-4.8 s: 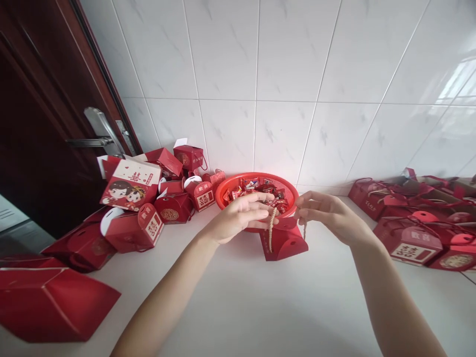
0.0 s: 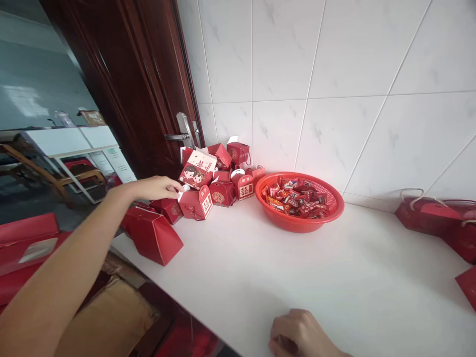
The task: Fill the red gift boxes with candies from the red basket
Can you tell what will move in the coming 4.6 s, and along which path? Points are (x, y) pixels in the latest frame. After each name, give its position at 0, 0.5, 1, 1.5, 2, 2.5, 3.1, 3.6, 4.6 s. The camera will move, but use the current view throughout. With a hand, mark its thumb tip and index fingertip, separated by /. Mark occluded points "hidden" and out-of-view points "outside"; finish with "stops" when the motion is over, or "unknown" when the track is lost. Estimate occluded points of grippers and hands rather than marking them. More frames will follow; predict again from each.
red gift box with double-happiness label and red cords: (196, 202) (198, 218) (265, 240) (287, 248) (281, 249) (277, 251) stops
left hand: (187, 191)/(184, 194) (208, 205)/(200, 197) (267, 235)/(256, 242) (293, 248)/(276, 256) (287, 235)/(274, 234) (277, 222)/(282, 231) (287, 232)/(297, 238) (267, 228)/(274, 232) (271, 245)/(279, 227)
right hand: (278, 344)/(275, 353) (277, 339)/(278, 348) (291, 272)/(297, 290) (310, 255)/(312, 273) (288, 232)/(283, 233) (279, 235)/(270, 241) (282, 242)/(283, 253) (295, 241)/(308, 256) (300, 246)/(310, 247)

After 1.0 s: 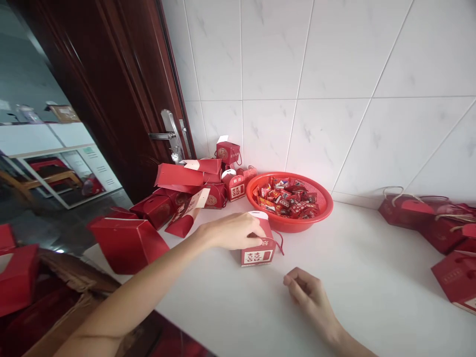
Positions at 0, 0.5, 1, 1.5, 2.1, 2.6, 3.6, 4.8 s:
red gift box with double-happiness label and red cords: (257, 243) (279, 249) (273, 251) (269, 254) (271, 259) (270, 257) (270, 257) (266, 253)
left hand: (258, 239)/(247, 247) (284, 251)/(267, 260) (278, 237)/(266, 237) (268, 224)/(273, 233) (278, 234)/(288, 240) (258, 231)/(265, 234) (262, 248)/(270, 229) (274, 194)/(278, 194)
right hand: (283, 275)/(289, 293) (301, 256)/(303, 274) (280, 235)/(274, 235) (270, 238)/(262, 244) (273, 245)/(275, 256) (286, 243)/(299, 258) (292, 248)/(301, 249) (296, 197)/(301, 201)

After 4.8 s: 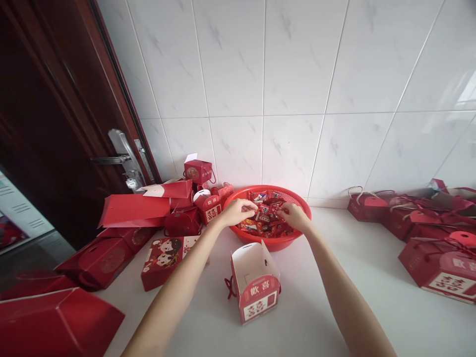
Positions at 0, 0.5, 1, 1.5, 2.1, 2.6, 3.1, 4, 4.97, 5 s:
handful of red-wrapped candies: hidden (293, 204) (291, 204) (288, 204) (281, 201) (291, 197) (299, 201) (296, 201) stops
left hand: (255, 213)/(258, 211) (258, 222)/(264, 215) (260, 222)/(267, 219) (277, 220)/(282, 224) (283, 211)/(273, 209) (291, 211)/(285, 204) (286, 233)/(293, 225) (277, 195)/(269, 203) (269, 214)/(275, 205) (269, 213)/(274, 202)
right hand: (277, 212)/(282, 216) (286, 201)/(295, 204) (286, 198)/(292, 201) (286, 202)/(287, 201) (279, 200)/(283, 200) (286, 193)/(290, 197) (295, 190)/(297, 194) (291, 195)/(293, 196) (295, 194)/(296, 195) (295, 193)/(296, 195)

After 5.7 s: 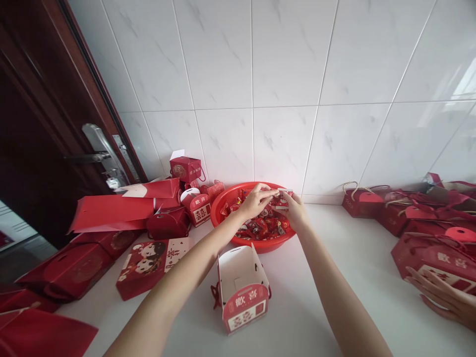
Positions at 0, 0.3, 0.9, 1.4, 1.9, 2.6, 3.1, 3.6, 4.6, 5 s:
handful of red-wrapped candies: (283, 198) (282, 197) (286, 197) (286, 198) (286, 197) (287, 197) (285, 197) (281, 199) (261, 208) (259, 208)
orange-wrapped candy: hidden hidden hidden hidden hidden hidden (263, 205) (245, 213) (217, 295) (217, 295)
dark red candy packet with round white label: hidden hidden hidden hidden hidden hidden hidden (271, 198) (245, 221) (243, 219)
left hand: (271, 197)/(279, 193) (269, 201)/(280, 195) (275, 239)/(286, 230) (274, 236)/(275, 230) (274, 215)/(281, 212) (260, 223)/(272, 226) (265, 209)/(268, 209) (245, 218)/(248, 206) (241, 232)/(244, 227) (244, 221)/(244, 228)
right hand: (279, 190)/(281, 193) (274, 195)/(279, 193) (282, 192)/(289, 192) (282, 193)/(288, 192) (283, 191)/(288, 192) (282, 191)/(288, 192) (281, 192)/(286, 192) (273, 193)/(276, 191) (247, 212)/(253, 204) (246, 211)/(253, 203)

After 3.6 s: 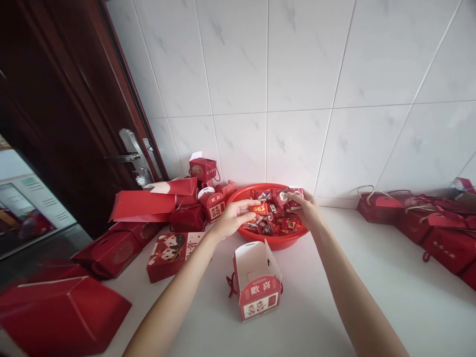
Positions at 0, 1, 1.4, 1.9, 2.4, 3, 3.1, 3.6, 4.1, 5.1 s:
handful of red-wrapped candies: (292, 198) (274, 205) (273, 205) (280, 201) (283, 199) (284, 200) (284, 200) (284, 199) (289, 198) (285, 204)
orange-wrapped candy: (259, 209) (236, 279) stops
dark red candy packet with round white label: (283, 197) (259, 216) (257, 214) (258, 211) (261, 211) (261, 212) (262, 212) (262, 213) (267, 206) (266, 212)
left hand: (258, 215)/(260, 205) (256, 227)/(258, 223) (258, 216)/(258, 223) (256, 213)/(254, 198) (261, 214)/(259, 210) (261, 215)/(260, 224) (261, 215)/(259, 225) (260, 216)/(256, 228) (266, 220)/(262, 221) (259, 222)/(251, 236)
right hand: (286, 193)/(288, 192) (262, 208)/(267, 201) (262, 207)/(267, 200) (267, 204)/(271, 199) (271, 203)/(275, 197) (272, 202)/(276, 199) (271, 202)/(275, 198) (270, 202)/(273, 199) (275, 196)/(285, 197) (273, 208)/(277, 208)

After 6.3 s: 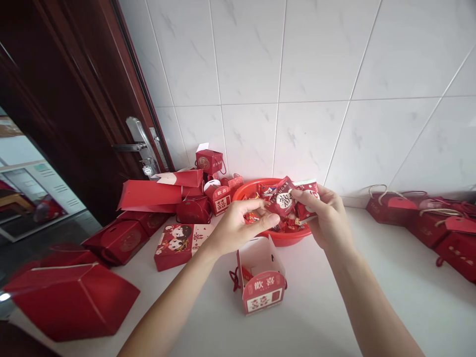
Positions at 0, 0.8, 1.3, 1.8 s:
handful of red-wrapped candies: (303, 198) (294, 203) (269, 233) (276, 218)
dark red candy packet with round white label: (283, 199) (274, 211) (259, 262) (254, 272)
left hand: (279, 216)/(275, 222) (272, 233)/(267, 239) (245, 246)/(249, 254) (262, 234)/(256, 235)
right hand: (292, 191)/(296, 196) (283, 206)/(285, 205) (263, 249)/(269, 250) (267, 221)/(269, 221)

